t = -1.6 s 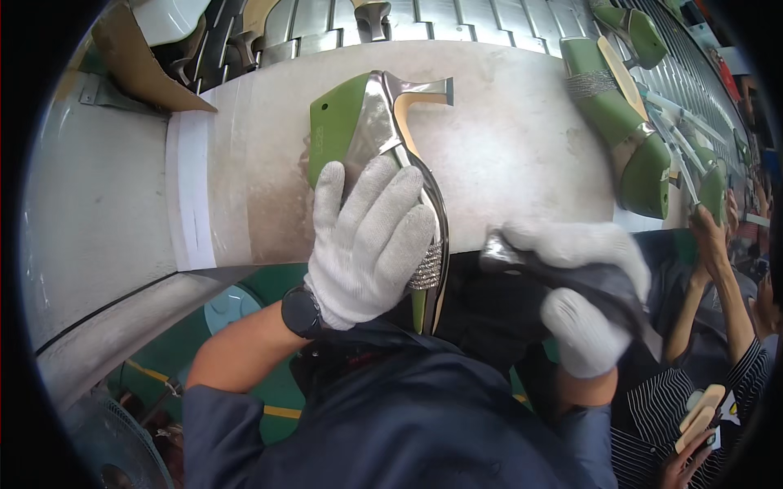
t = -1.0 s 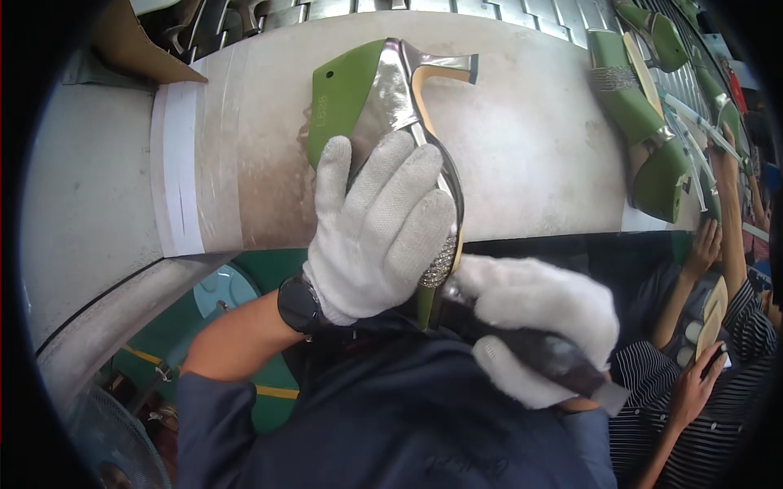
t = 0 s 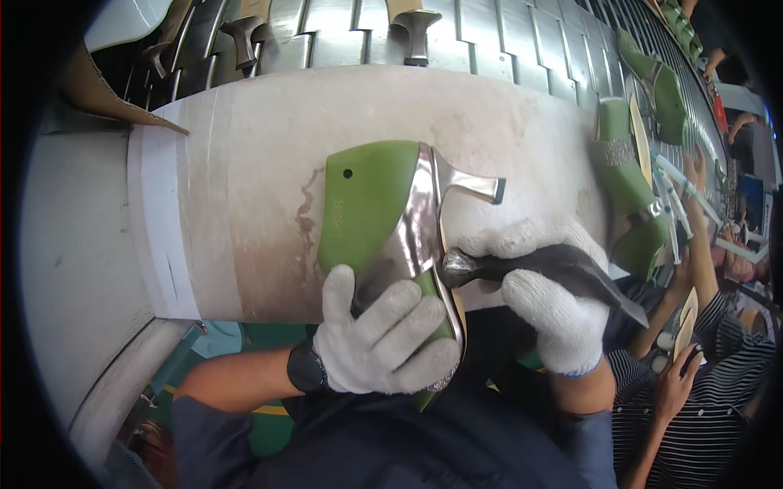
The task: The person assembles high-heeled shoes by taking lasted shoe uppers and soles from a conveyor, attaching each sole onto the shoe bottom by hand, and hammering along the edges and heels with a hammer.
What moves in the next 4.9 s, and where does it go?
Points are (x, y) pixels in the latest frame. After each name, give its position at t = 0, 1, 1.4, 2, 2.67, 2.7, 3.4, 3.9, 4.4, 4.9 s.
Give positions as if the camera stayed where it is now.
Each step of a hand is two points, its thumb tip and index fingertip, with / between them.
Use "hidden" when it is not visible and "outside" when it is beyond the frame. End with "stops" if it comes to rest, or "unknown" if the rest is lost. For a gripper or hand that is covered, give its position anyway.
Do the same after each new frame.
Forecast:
silver high-heeled shoe on green last: (394, 251) (384, 264) (385, 270) (246, 233) outside outside (551, 13) stops
cobbler's hammer: (544, 269) (543, 221) (570, 395) (535, 231) stops
tan sole with silver heel: (411, 18) (411, 18) (411, 18) (411, 18) (411, 18) (411, 18) outside (474, 69) (452, 73) (485, 91)
left hand: (440, 329)/(442, 339) (421, 322)/(428, 327) (412, 311)/(427, 319) (99, 292)/(165, 171) (397, 192)/(394, 128) (397, 191)/(396, 126) (390, 7)/outside outside outside outside
right hand: (507, 278)/(492, 237) (482, 242)/(463, 229) (536, 413)/(539, 361) (522, 282)/(496, 217) (528, 11)/(558, 18) (526, 16)/(559, 23) (489, 183)/(550, 110) (413, 175)/(428, 152) (406, 213)/(424, 165) (421, 165)/(437, 137)

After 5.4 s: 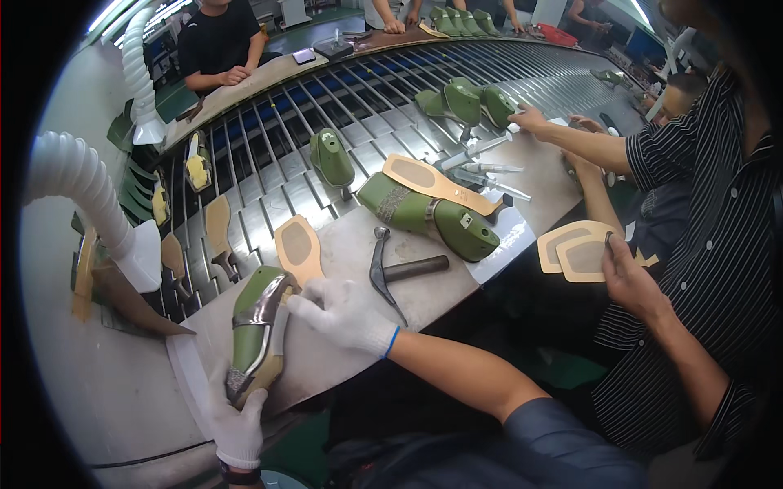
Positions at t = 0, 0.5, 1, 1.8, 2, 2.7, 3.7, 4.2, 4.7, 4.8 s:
silver shoe upper on green last: (257, 333) (274, 343) (283, 345) (237, 359) (201, 341) (216, 357) (240, 367) (270, 349) (238, 360) (229, 389)
tan sole with silver heel: (301, 257) (307, 269) (332, 278) (377, 354) (409, 356) (330, 354) (347, 342) (361, 294) (339, 381) (329, 401)
left hand: (257, 394)/(219, 358) (324, 405)/(323, 398) (338, 405)/(335, 392) (279, 371)/(254, 337) (165, 321)/(181, 269) (255, 406)/(249, 295) (168, 321)/(276, 265) (214, 283)/(261, 227) (199, 387)/(246, 332) (211, 410)/(241, 349)
right hand: (293, 297)/(310, 307) (302, 310)/(324, 318) (346, 325)/(343, 295) (382, 376)/(376, 360) (408, 392)/(398, 379) (296, 401)/(290, 375) (309, 379)/(295, 368) (304, 328)/(299, 319) (322, 388)/(322, 384) (315, 410)/(327, 411)

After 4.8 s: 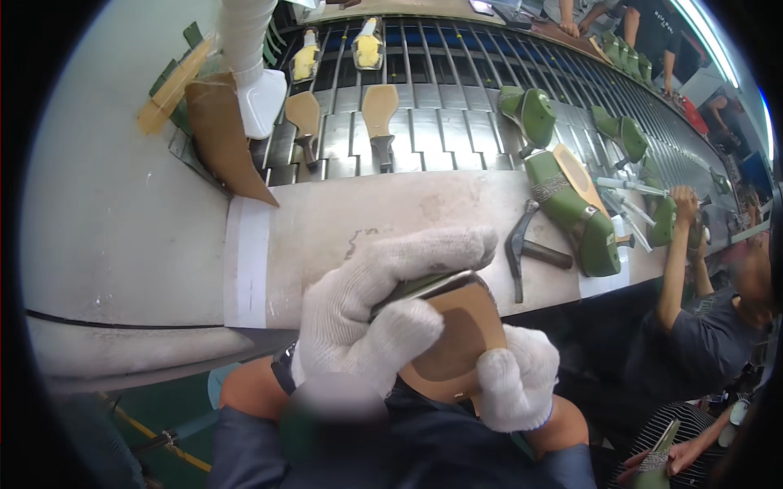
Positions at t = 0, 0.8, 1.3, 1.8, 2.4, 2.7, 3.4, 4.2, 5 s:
silver shoe upper on green last: (422, 289) (413, 284) (426, 250) (436, 221) (411, 257) (402, 270) (393, 272) (378, 277) (410, 296)
tan sole with silver heel: (453, 342) (372, 329) (401, 238) (401, 233) (500, 260) (428, 262) (416, 289) (398, 296) (439, 302)
left hand: (434, 311)/(465, 245) (352, 244)/(366, 241) (382, 107)/(409, 96) (390, 113)/(414, 93) (383, 145)/(450, 167) (350, 174)/(378, 171) (375, 166)/(439, 207) (375, 185)/(426, 208) (446, 170)/(458, 194)
right hand: (473, 348)/(463, 352) (384, 354)/(395, 341) (425, 259)/(426, 277) (422, 253)/(426, 263) (549, 234)/(530, 208) (479, 321)/(466, 301) (442, 290)/(424, 245) (413, 255)/(392, 211) (445, 222)/(467, 230)

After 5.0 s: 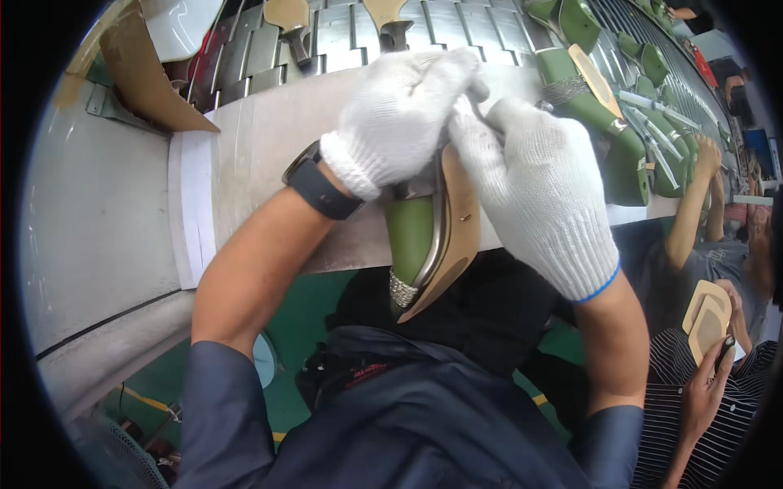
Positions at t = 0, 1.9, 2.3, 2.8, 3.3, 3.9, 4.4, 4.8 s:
cobbler's hammer: (548, 152) (548, 152) (548, 152) (539, 147) (530, 142) (556, 200) (548, 191) (562, 139)
silver shoe upper on green last: (418, 220) (362, 194) (375, 192) (393, 205) (416, 185) (439, 179) (442, 171) (435, 171)
tan sole with silver heel: (458, 226) (380, 224) (385, 239) (411, 233) (428, 218) (457, 193) (458, 176) (456, 177)
left hand: (465, 52)/(477, 87) (371, 257)/(325, 190) (397, 271)/(360, 198) (376, 245)/(373, 162) (386, 237)/(380, 146) (416, 226)/(446, 119) (413, 230)/(453, 128) (412, 230)/(442, 123)
right hand: (465, 120)/(492, 132) (403, 214)/(391, 135) (397, 229)/(392, 150) (413, 242)/(399, 164) (529, 158)/(539, 116) (559, 185)/(538, 155) (506, 185)/(507, 143) (518, 126)/(502, 104)

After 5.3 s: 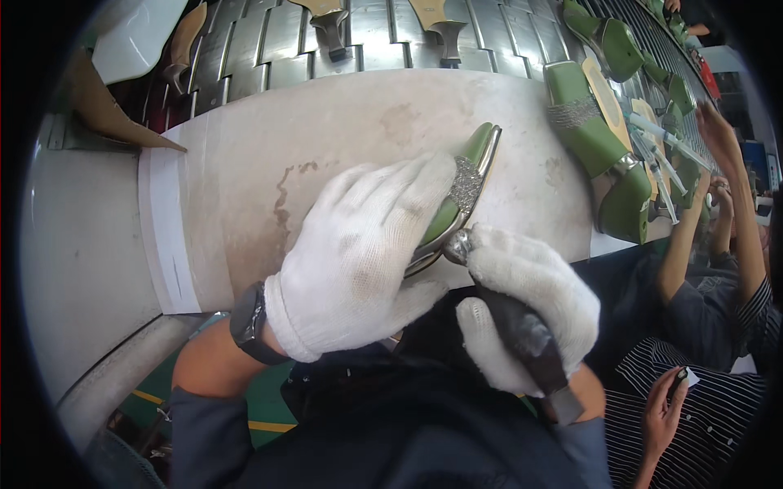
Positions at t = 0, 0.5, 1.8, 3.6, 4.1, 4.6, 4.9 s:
cobbler's hammer: (520, 330) (430, 360) (557, 206) (506, 334) (472, 437) (521, 342) (509, 259)
silver shoe upper on green last: (438, 220) (421, 214) (382, 133) (344, 246) (349, 243) (352, 240) (353, 236)
tan sole with silver heel: (448, 247) (430, 255) (508, 180) (396, 242) (404, 230) (405, 226) (407, 223)
left hand: (432, 267)/(456, 160) (389, 294)/(399, 180) (508, 247)/outside (402, 313)/(379, 303) (393, 313)/(395, 307) (392, 320)/(394, 321) (403, 325)/(394, 330)
right hand: (460, 297)/(473, 256) (395, 329)/(401, 299) (519, 183)/(509, 171) (462, 350)/(457, 292) (421, 425)/(411, 408) (460, 345)/(453, 295) (463, 277)/(441, 250)

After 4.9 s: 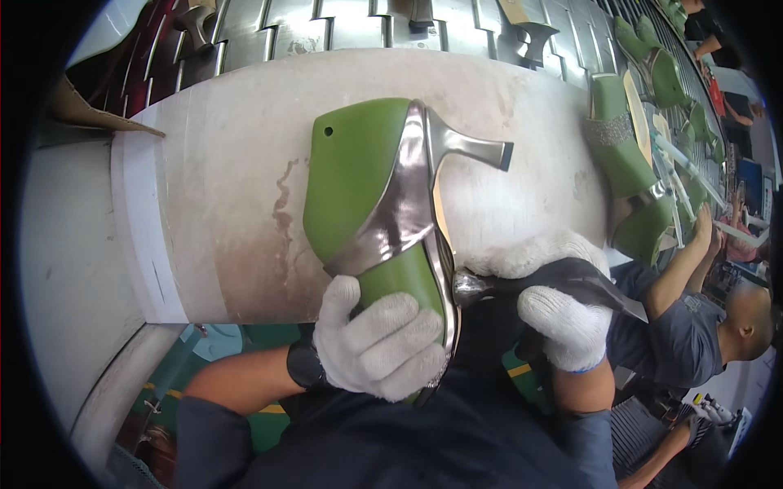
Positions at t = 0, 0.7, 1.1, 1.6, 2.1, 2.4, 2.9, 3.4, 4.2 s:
cobbler's hammer: (557, 284) (545, 217) (558, 337) (573, 396) (528, 360) (513, 221) (493, 231) stops
silver shoe upper on green last: (389, 238) (376, 233) (377, 242) (385, 250) (355, 248) (258, 170) outside outside outside
tan sole with silver heel: (445, 226) (437, 237) (436, 243) (450, 259) (421, 259) (270, 227) (540, 53) hidden hidden
green last with rhinestone-strap upper: (626, 169) (626, 169) (626, 169) (626, 169) (626, 169) (626, 169) (626, 169) (626, 169) (599, 163)
left hand: (432, 329)/(435, 342) (429, 333)/(431, 345) (411, 315)/(420, 320) (418, 312)/(436, 311) (409, 311)/(406, 313) (176, 306)/(182, 196) (398, 194)/(401, 142) (401, 230)/(412, 181) (386, 202)/(394, 158)
right hand: (519, 300)/(491, 266) (491, 227)/(466, 178) (493, 360)/(483, 325) (537, 400)/(543, 355) (464, 380)/(464, 349) (496, 280)/(518, 225) (618, 54)/(593, 18) (494, 7)/(537, 14) (597, 237)/(637, 206)

